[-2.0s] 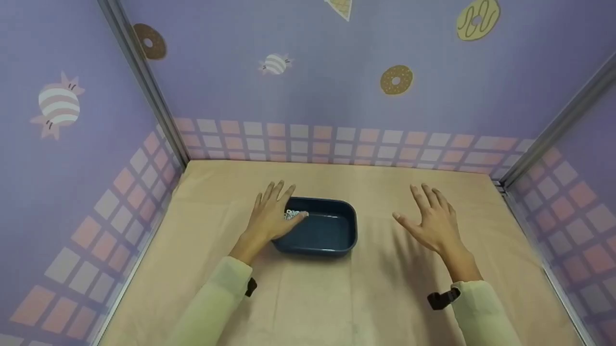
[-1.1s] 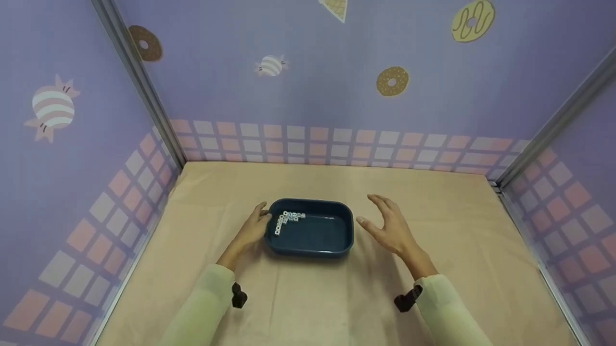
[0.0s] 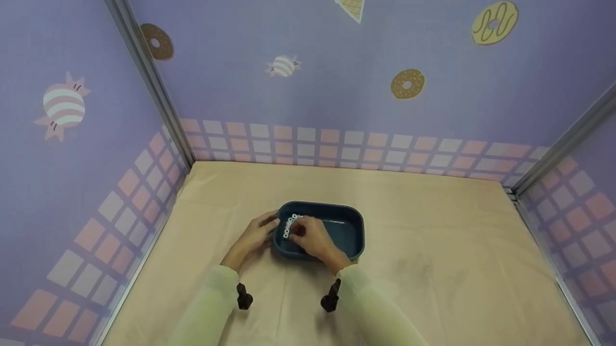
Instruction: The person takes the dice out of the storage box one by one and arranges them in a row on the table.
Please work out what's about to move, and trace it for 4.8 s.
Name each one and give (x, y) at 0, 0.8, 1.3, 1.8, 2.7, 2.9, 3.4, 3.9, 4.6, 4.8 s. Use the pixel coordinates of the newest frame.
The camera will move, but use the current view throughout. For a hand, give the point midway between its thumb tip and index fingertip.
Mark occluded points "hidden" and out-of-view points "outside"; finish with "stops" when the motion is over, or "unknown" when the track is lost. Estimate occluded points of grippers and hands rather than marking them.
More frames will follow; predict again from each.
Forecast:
small white die: (286, 235) (284, 235) (284, 238) (323, 229) (363, 247) stops
right hand: (286, 228) (280, 230) (279, 232) (320, 226) (360, 243) stops

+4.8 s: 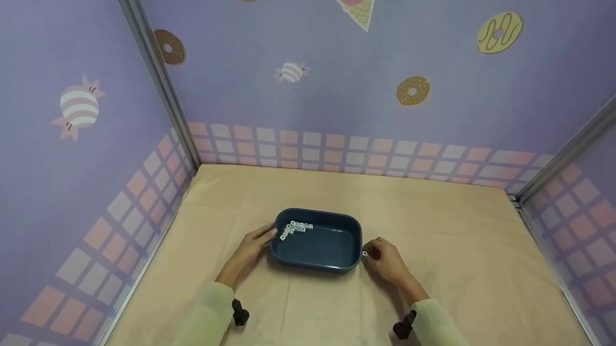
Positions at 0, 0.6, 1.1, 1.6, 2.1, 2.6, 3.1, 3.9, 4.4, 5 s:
small white die: hidden hidden hidden hidden (311, 239) (351, 231) (374, 253) (370, 255) stops
right hand: (362, 251) (346, 216) (309, 220) (305, 227) (307, 234) (346, 229) (369, 250) (364, 252) (362, 253) (366, 246)

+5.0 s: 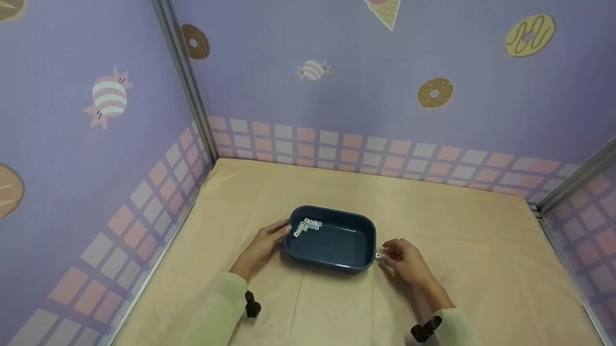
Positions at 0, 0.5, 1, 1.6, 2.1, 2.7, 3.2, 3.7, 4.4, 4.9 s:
small white die: hidden hidden hidden (317, 231) (317, 233) (318, 233) (324, 226) (388, 240) (389, 259) (387, 259)
right hand: (379, 248) (339, 219) (314, 222) (313, 229) (315, 231) (315, 230) (320, 223) (383, 237) (384, 257) (381, 256)

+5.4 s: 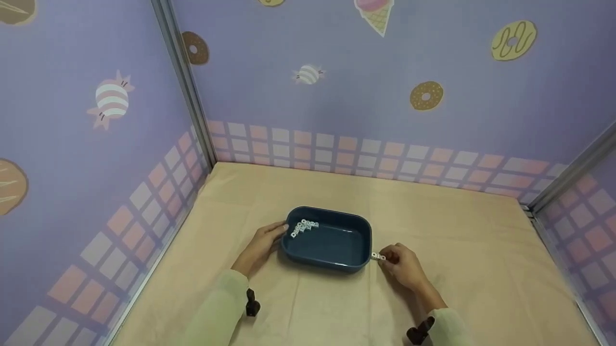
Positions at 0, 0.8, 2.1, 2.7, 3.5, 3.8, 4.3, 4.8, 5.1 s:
small white die: hidden hidden hidden (318, 236) (386, 249) (390, 258) stops
right hand: (376, 255) (379, 245) (312, 223) (314, 231) (382, 244) (386, 256) (383, 257) stops

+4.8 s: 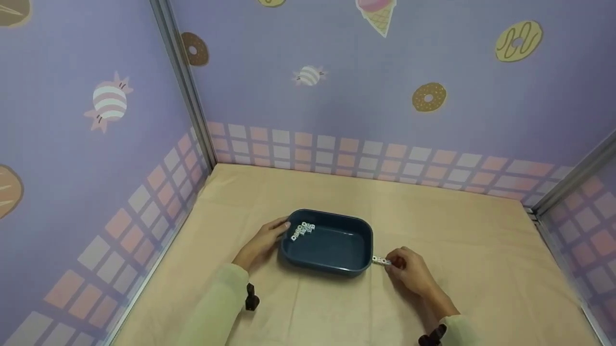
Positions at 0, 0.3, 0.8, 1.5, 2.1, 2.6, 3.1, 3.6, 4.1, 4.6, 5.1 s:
small white die: hidden hidden hidden hidden hidden (316, 235) (375, 238) (396, 261) stops
right hand: (383, 260) (382, 260) (373, 238) (312, 222) (308, 227) (311, 231) (369, 235) (391, 258) (388, 261) (386, 261) (385, 252)

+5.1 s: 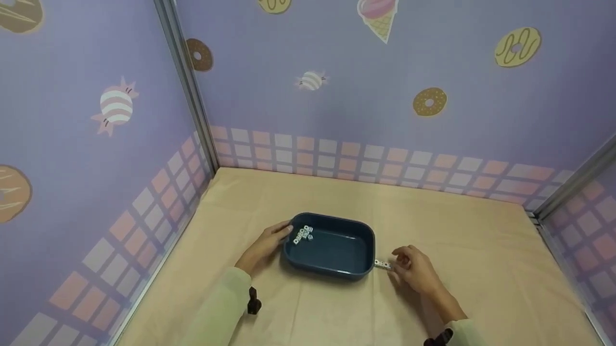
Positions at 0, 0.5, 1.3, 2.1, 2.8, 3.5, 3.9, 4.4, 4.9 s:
small white die: hidden hidden hidden (312, 238) (313, 236) (310, 236) (311, 236) (313, 230) (381, 242)
right hand: (387, 256) (338, 231) (307, 232) (308, 235) (309, 233) (309, 231) (309, 231) (311, 225) (375, 239)

